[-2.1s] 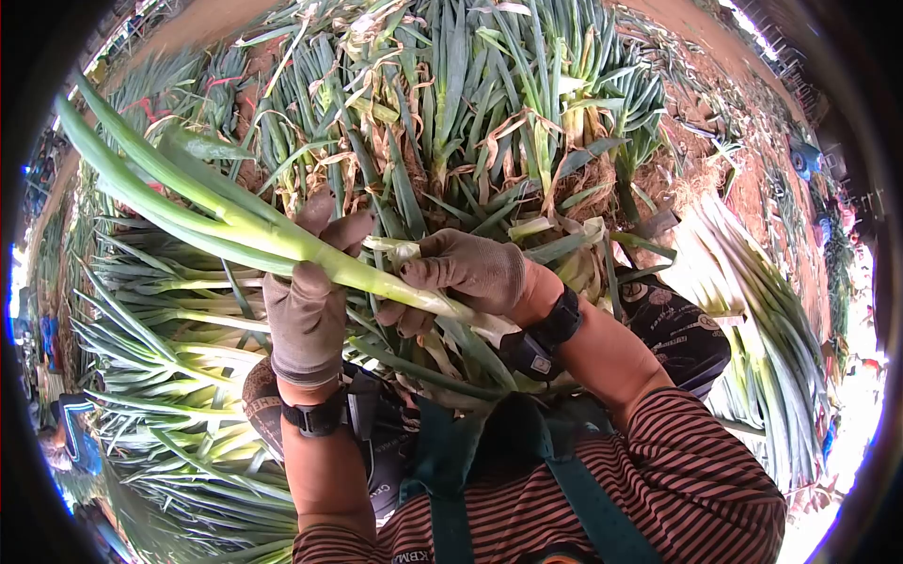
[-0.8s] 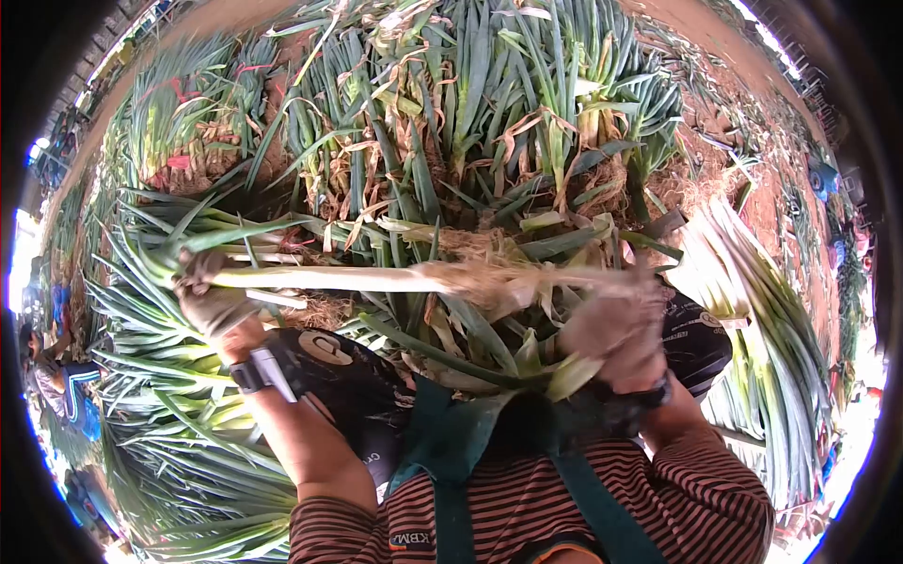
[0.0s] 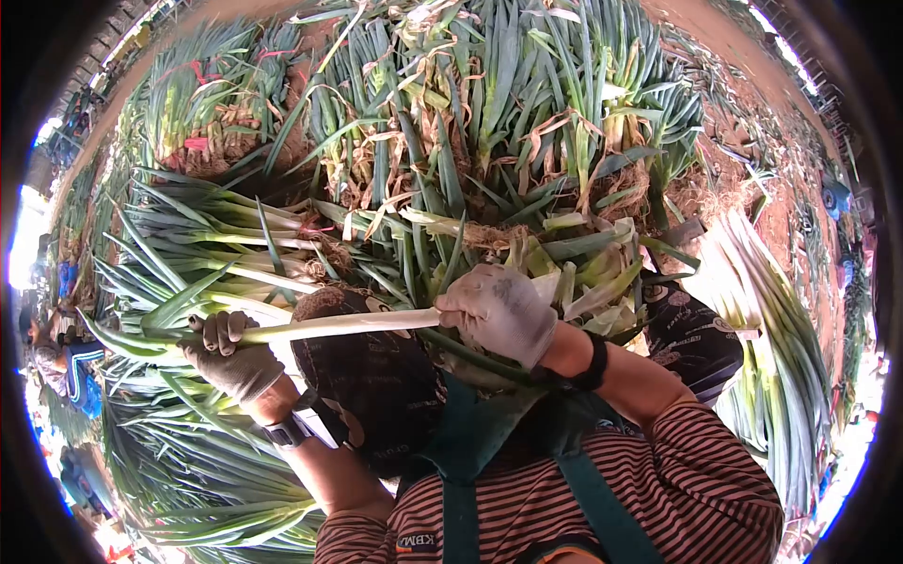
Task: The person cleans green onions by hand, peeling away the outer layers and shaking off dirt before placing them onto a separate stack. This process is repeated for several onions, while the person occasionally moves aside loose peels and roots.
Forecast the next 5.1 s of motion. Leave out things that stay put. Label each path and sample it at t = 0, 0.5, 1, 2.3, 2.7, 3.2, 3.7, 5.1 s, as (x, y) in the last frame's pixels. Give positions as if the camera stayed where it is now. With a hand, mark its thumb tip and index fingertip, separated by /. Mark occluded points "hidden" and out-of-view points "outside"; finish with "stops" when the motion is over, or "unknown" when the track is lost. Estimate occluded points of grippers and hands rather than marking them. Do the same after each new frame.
green onion: (275, 333) (280, 346) (215, 310) hidden hidden hidden hidden hidden
thick green onion: hidden hidden hidden (415, 101) (494, 76) (515, 109) (549, 90) (346, 206)
left hand: (178, 337)/(192, 320) (179, 356)/(194, 345) (129, 320)/(148, 324) (438, 199)/(456, 156) (533, 247)/(536, 256) (541, 180)/(534, 168) (365, 256)/(365, 246) (530, 187)/(522, 224)
right hand: (447, 318)/(447, 306) (517, 226)/(520, 235) (512, 187)/(511, 193) (509, 300)/(534, 259) (593, 308)/(577, 268) (591, 298)/(588, 272) (626, 301)/(588, 258) (559, 378)/(518, 361)

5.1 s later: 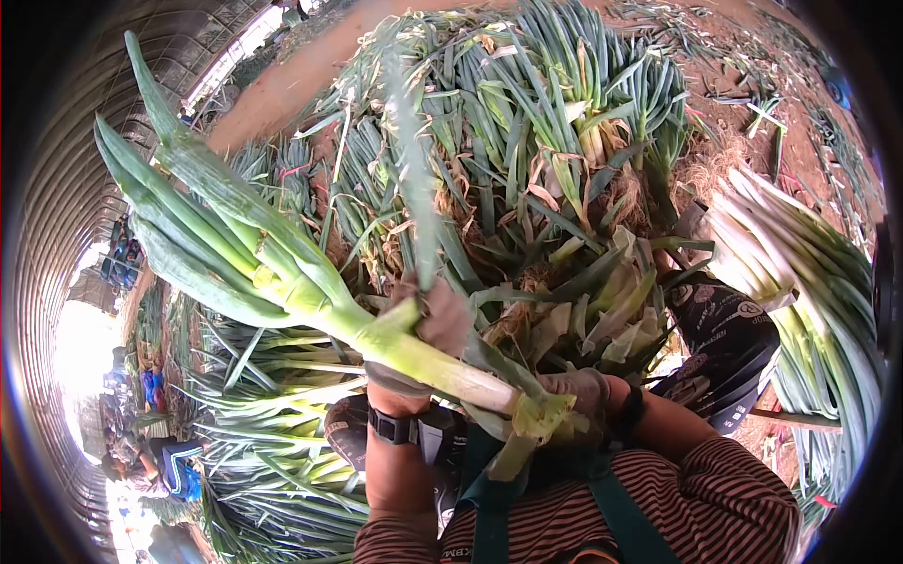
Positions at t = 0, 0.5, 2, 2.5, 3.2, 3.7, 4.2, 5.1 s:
thick green onion: (343, 320) (320, 371) (326, 324) (332, 351) (334, 386) (348, 389) (339, 382) (339, 432)
left hand: (418, 290)/(424, 316) (418, 327)/(442, 318) (310, 347)/(336, 308) (294, 320)/(310, 332) (287, 364)/(296, 369) (293, 380)/(296, 373) (294, 379)/(298, 375) (334, 441)/(324, 418)
right hand: (546, 414)/(507, 405) (544, 409)/(513, 394) (550, 364)/(515, 356) (442, 395)/(449, 352) (623, 420)/(614, 381) (401, 384)/(414, 434) (721, 337)/(660, 370) (417, 386)/(418, 378)

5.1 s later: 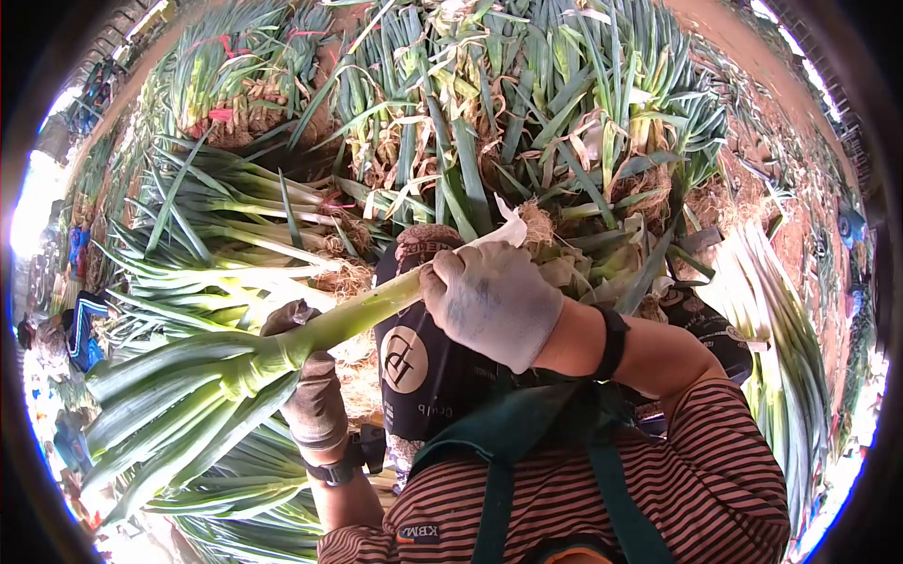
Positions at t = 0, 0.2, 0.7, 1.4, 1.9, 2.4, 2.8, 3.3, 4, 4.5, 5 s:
thick green onion: (317, 334) (325, 340) (337, 348) (304, 358) (301, 338) (302, 341) (297, 341) (313, 348) (316, 344) (284, 337) (296, 310)
left hand: (313, 347)/(295, 308) (319, 346)/(306, 317) (356, 363)/(320, 330) (269, 398)/(248, 348) (250, 359)/(244, 323) (253, 372)/(232, 339) (236, 370)/(225, 335) (283, 374)/(258, 337) (281, 396)/(240, 350) (247, 343)/(233, 322) (263, 327)/(237, 294)
right hand: (445, 291)/(451, 282) (440, 277)/(450, 268) (436, 301)/(441, 293) (603, 191)/(608, 179) (474, 275)/(484, 257) (506, 271)/(504, 243) (472, 288)/(477, 275) (513, 239)/(524, 236) (475, 299)/(479, 295) (559, 315)/(566, 292) (471, 291)/(475, 267)

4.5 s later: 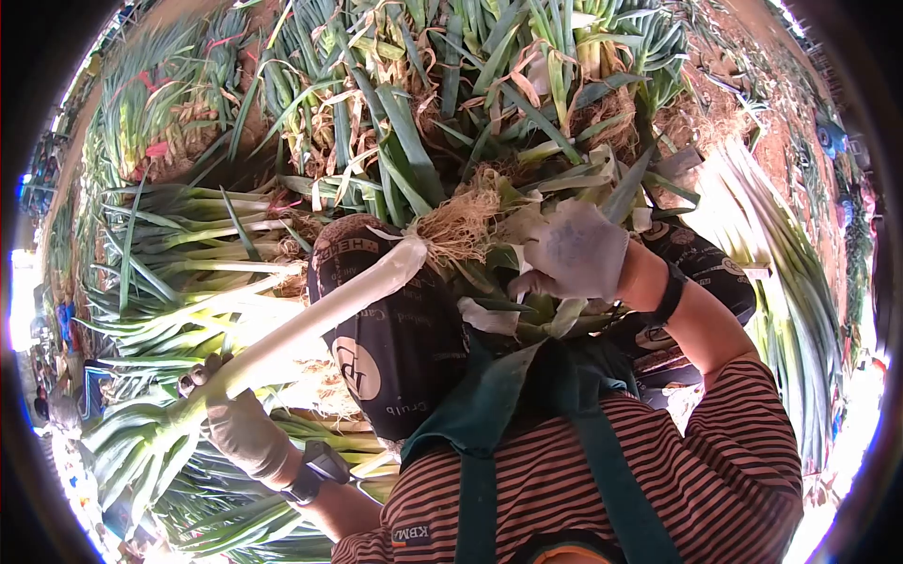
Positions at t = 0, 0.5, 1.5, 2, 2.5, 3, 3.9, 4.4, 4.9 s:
thick green onion: (240, 374) (233, 352) (216, 347) (215, 346) (242, 507) hidden hidden hidden hidden
heap of loose onion peels and roots: (515, 268) (515, 268) (515, 268) (515, 268) (515, 268) (515, 268) (507, 247) (515, 241) (491, 243)
left hand: (206, 392)/(191, 373) (213, 374)/(186, 345) (204, 362)/(182, 340) (184, 359)/(188, 347) (212, 472)/(206, 474) (168, 398)/(158, 394) (391, 218)/(410, 222) (400, 229)/(414, 234) (377, 229)/(385, 232)
right hand: (524, 281)/(527, 253) (412, 280)/(409, 253) (408, 287)/(406, 269) (514, 276)/(503, 265) (533, 228)/(531, 210) (622, 172)/(653, 175) (591, 253)/(597, 267) (584, 248)/(590, 254) (579, 230)/(584, 237)

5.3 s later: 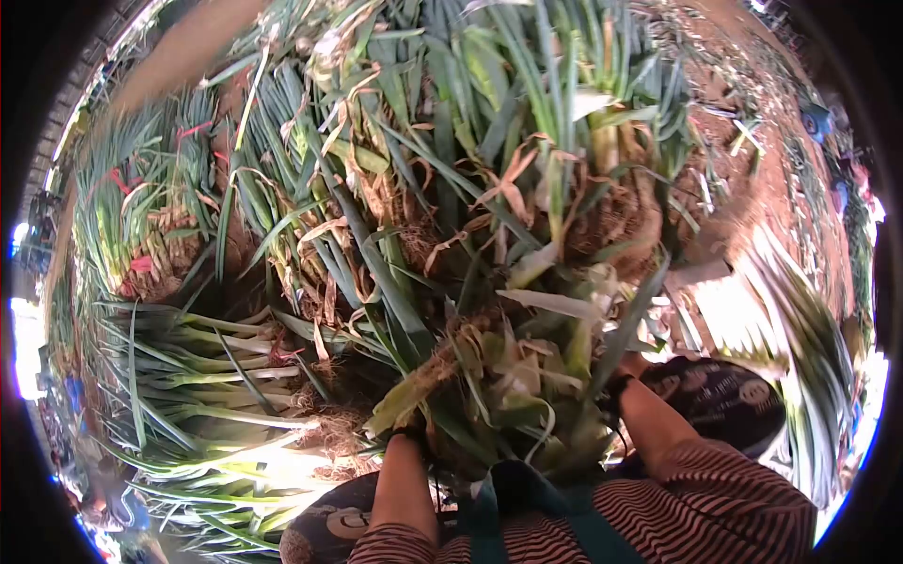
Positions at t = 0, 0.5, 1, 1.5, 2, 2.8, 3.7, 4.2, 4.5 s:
heap of loose onion peels and roots: (501, 381) (503, 388) (499, 417) (346, 27) outside stops
left hand: (411, 379)/(418, 376) (415, 369)/(421, 372) (410, 393)/(416, 396) (151, 178)/(169, 189) (165, 51)/(181, 62) (398, 404)/(408, 402) (308, 287)/(324, 287) (251, 289)/(270, 280) (193, 316)/(213, 301)
right hand: (600, 358)/(603, 359) (594, 357)/(598, 360) (583, 364)/(586, 364) (524, 53)/(521, 58) outside (433, 231)/(452, 193) (520, 472)/(517, 470) (459, 335)/(470, 335) (364, 276)/(372, 273)

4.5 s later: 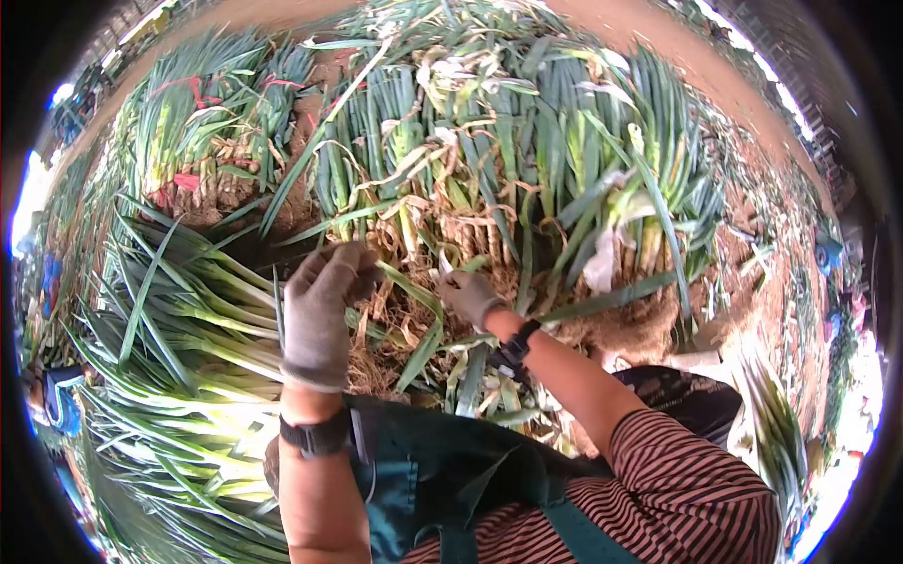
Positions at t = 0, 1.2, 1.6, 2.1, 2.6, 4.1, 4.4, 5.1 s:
green onion: hidden (470, 243) (520, 249) (520, 309) (571, 220) (496, 232) (543, 233) (603, 266)
left hand: (346, 252)/(361, 248) (477, 261)/(474, 254) (535, 291)/(516, 267) (613, 376)/(607, 360) (514, 382)/(496, 377) (683, 461)/(672, 433) (611, 469)/(606, 445) (614, 401)/(603, 391)
right hand: (441, 284)/(445, 284) (566, 414)/(580, 390) (578, 436)/(578, 407) (606, 389)/(620, 368) (653, 365)/(672, 357) (556, 395)/(565, 368) (591, 399)/(598, 362) (637, 411)/(641, 401)

